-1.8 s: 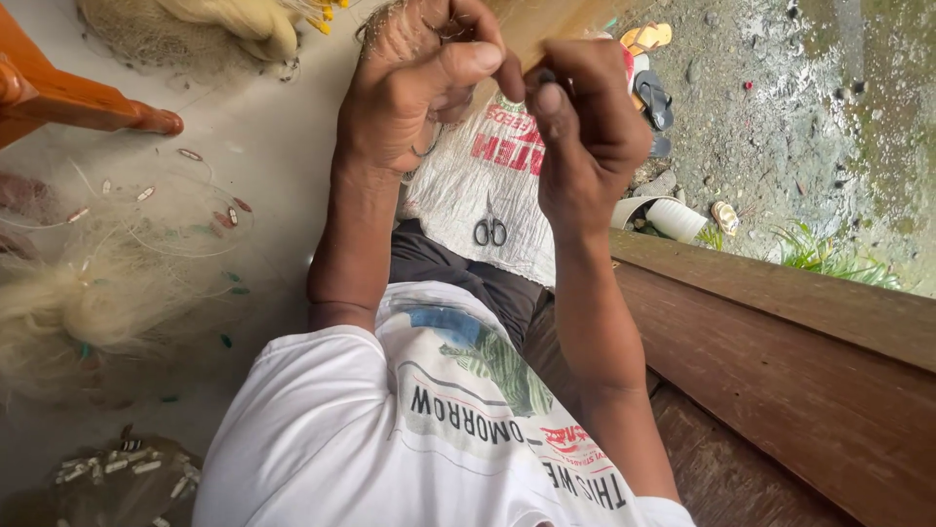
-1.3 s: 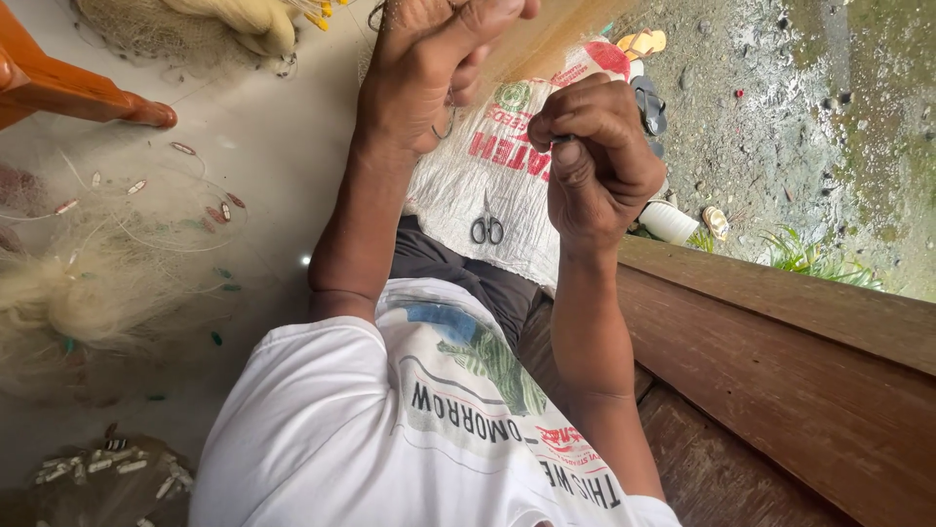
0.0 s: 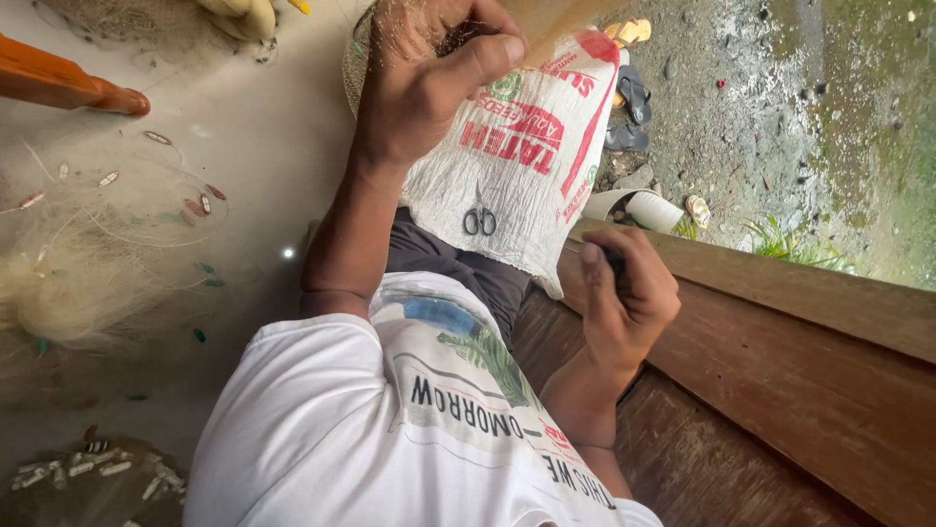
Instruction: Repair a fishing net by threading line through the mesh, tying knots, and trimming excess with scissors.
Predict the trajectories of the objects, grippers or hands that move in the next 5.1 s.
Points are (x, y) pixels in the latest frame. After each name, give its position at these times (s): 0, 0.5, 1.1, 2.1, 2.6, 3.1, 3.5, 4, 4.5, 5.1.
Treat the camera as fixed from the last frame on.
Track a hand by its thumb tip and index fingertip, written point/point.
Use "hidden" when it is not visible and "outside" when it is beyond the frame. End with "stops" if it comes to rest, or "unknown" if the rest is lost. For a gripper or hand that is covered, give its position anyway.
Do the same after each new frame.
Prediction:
tan mesh fishing net: (548, 21) (526, 29) (484, 37) (521, 7) outside outside (529, 3) outside outside outside
black netting needle: (614, 261) (546, 312) (478, 321) hidden hidden hidden (603, 265) (567, 263) hidden hidden
left hand: (515, 42)/(512, 56) (510, 60)/(506, 77) (473, 102)/(464, 116) (486, 59)/(509, 71) (493, 55)/(510, 63) outside outside/(438, 6) (492, 12)/(494, 7) (551, 64)/(547, 64) (423, 26)/outside
right hand: (587, 246)/(585, 237) (535, 301)/(522, 309) (477, 311)/(462, 322) unknown

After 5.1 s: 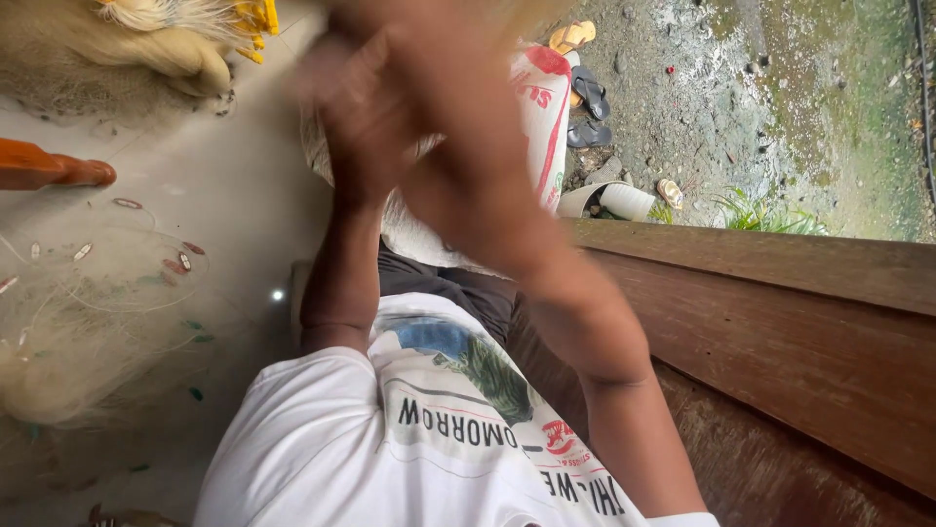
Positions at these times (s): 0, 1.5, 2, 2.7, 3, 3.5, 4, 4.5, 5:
tan mesh fishing net: (519, 15) (433, 1) outside (480, 10) outside outside (461, 15) (464, 23) (463, 29)
black netting needle: hidden (449, 57) (428, 80) (490, 94) (453, 56) (462, 53) (624, 157) (641, 139) (590, 208)
left hand: (359, 68)/(387, 32) (421, 66)/(417, 76) (442, 89)/(420, 90) (444, 75)/(439, 83) (432, 71)/(428, 77) (452, 68)/(439, 79) (443, 68)/(440, 64) (433, 68)/(429, 70) (420, 62)/(419, 67)
right hand: (469, 209)/(426, 155) (478, 58)/(503, 22) (439, 92)/(416, 33) (498, 101)/(474, 78) (457, 69)/(448, 42) (446, 66)/(458, 27) (601, 144)/(601, 126) (604, 109)/(608, 116) (560, 194)/(557, 189)

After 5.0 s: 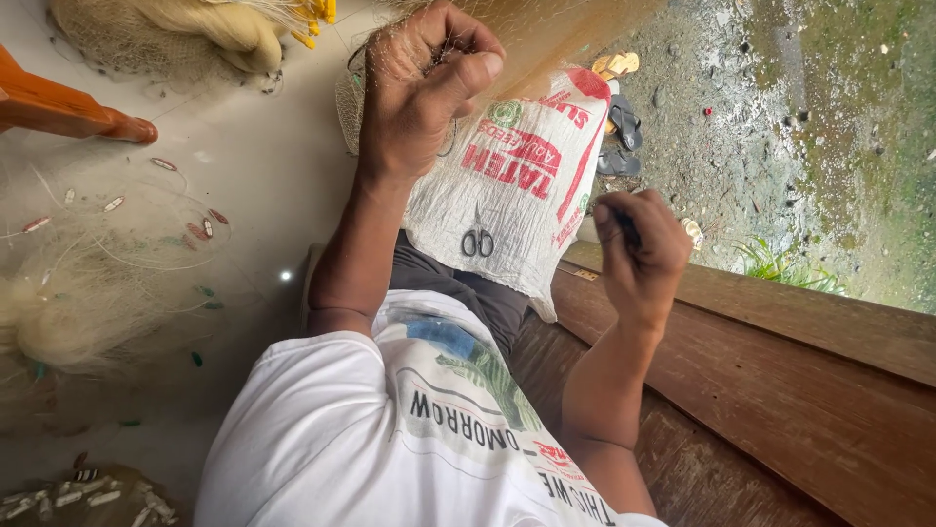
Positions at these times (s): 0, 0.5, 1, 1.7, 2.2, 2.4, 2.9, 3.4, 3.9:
tan mesh fishing net: (538, 32) (534, 35) (516, 39) (494, 56) (507, 51) (493, 57) (521, 41) (577, 75) (584, 87)
black netting needle: (627, 228) (566, 267) (535, 291) (453, 320) (454, 304) (449, 305) (460, 304) (474, 310) (476, 319)
left hand: (491, 58)/(488, 63) (480, 58)/(482, 63) (469, 61)/(476, 63) (466, 110)/(472, 105) (468, 68)/(469, 69) (453, 94)/(461, 98) (482, 43)/(497, 39) (551, 91)/(546, 91) (555, 83)/(561, 70)
right hand: (599, 211)/(597, 205) (534, 257)/(536, 246) (506, 283)/(507, 275) (450, 296)/(434, 298) (451, 279)/(432, 282) (446, 279)/(430, 285) (450, 279)/(437, 279) (461, 282)/(454, 282) (468, 291)/(457, 294)

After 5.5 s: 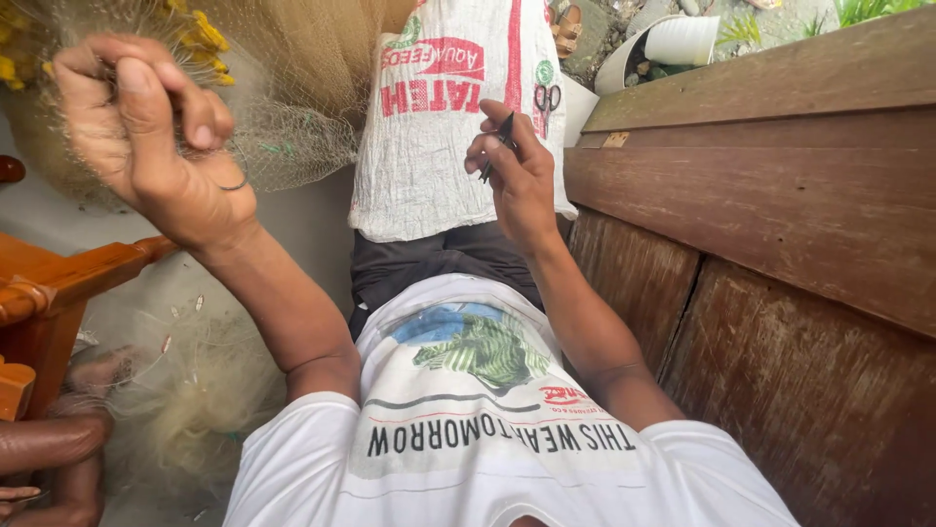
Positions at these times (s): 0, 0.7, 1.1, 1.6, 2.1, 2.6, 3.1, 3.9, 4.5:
tan mesh fishing net: (300, 73) (324, 5) (336, 7) outside outside outside (289, 36) (203, 77) (185, 73)
black netting needle: (497, 146) (99, 151) (138, 140) (79, 171) (116, 133) (82, 155) (56, 171) (117, 198) (108, 193)
small black-handled scissors: (547, 102) (547, 102) (547, 102) (563, 96) (560, 70) (465, 190) hidden hidden hidden
white feed sack with red print: (446, 124) (446, 124) (473, 123) (468, 109) (468, 109) (468, 109) (466, 101) (456, 73) (452, 86)
left hand: (131, 62)/(140, 72) (86, 65)/(96, 35) (118, 52)/(132, 42) (65, 75)/(97, 97) (99, 34)/(113, 21) (61, 53)/(79, 54) (12, 75)/(35, 70) (48, 116)/(80, 98) (38, 107)/(69, 94)
right hand: (487, 140)/(484, 106) (380, 223)/(368, 205) (454, 248)/(441, 231) (556, 116)/(567, 116) (541, 104)/(544, 101) (459, 221)/(467, 223) (462, 248)/(453, 233) (474, 164)/(479, 167) (470, 163)/(458, 134)

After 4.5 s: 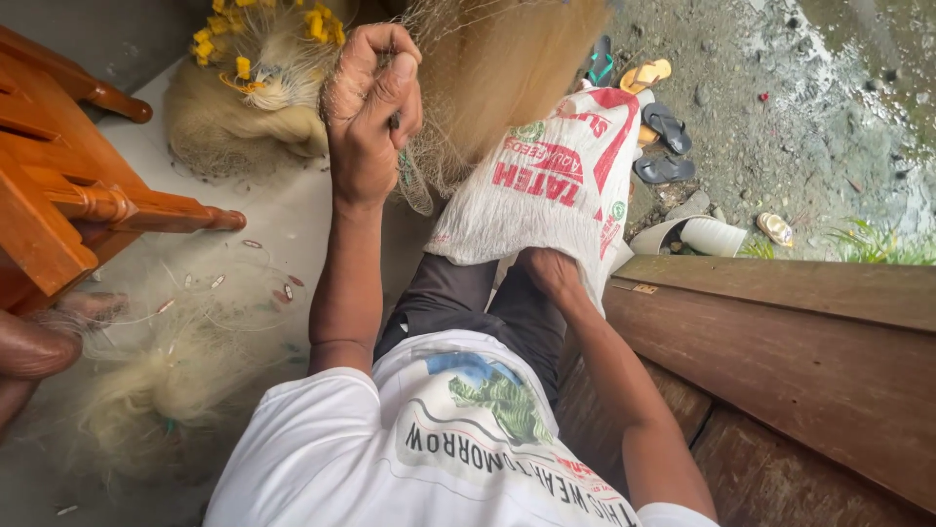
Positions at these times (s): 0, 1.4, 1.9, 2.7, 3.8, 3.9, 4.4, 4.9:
tan mesh fishing net: (490, 76) (499, 100) (484, 94) (503, 47) (516, 65) (513, 70) (486, 61) (475, 40)
black netting needle: (393, 122) (401, 123) (396, 116) (483, 207) hidden hidden (522, 64) (488, 65)
white feed sack with red print: (544, 183) (521, 197) stops
left hand: (408, 58)/(416, 60) (418, 60)/(417, 66) (407, 53)/(404, 19) (450, 73)/(453, 76) (474, 63)/(481, 60) (477, 69)/(483, 67) (464, 81)/(473, 90) (463, 80)/(472, 84)
right hand: (534, 246)/(534, 219) (505, 257)/(490, 269) (510, 282)/(521, 264) (503, 246)/(497, 226) (530, 351)/(518, 346) (586, 317)/(574, 303) (533, 55)/(536, 64) (505, 45)/(502, 58)

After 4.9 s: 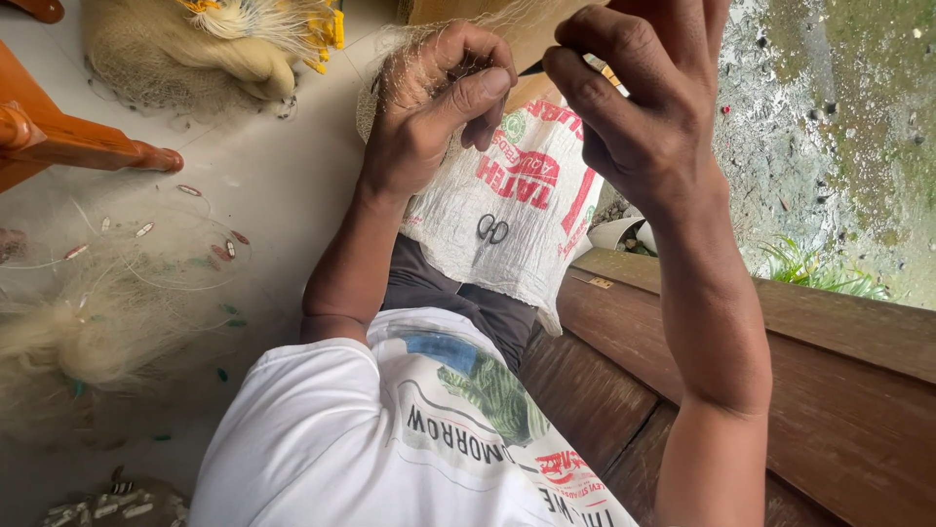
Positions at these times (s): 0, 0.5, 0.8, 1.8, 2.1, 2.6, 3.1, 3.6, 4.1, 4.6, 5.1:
tan mesh fishing net: (524, 29) (519, 28) (504, 21) (538, 24) (531, 37) (531, 49) (529, 55) (511, 59) (519, 66) (509, 69) (505, 70)
black netting needle: (541, 66) (537, 74) (529, 109) (529, 93) (560, 110) (616, 234) (574, 190) (581, 231) (528, 269) (486, 260) (475, 270)
left hand: (502, 74)/(507, 78) (503, 69)/(507, 78) (519, 86)/(527, 84) (497, 68)/(502, 79) (500, 66)/(497, 72) (497, 70)/(502, 71) (499, 64)/(497, 70) (478, 52)/(476, 55) (486, 69)/(489, 78) (491, 79)/(491, 90) (494, 93)/(495, 102)
right hand: (569, 48)/(556, 59) (551, 57)/(560, 77) (506, 121)/(500, 114) (531, 104)/(527, 85) (559, 129)/(609, 58) (621, 274)/(629, 254) (542, 168)/(543, 169) (548, 211)/(546, 212) (500, 251)/(496, 249) (466, 241)/(462, 241) (461, 251)/(453, 253)

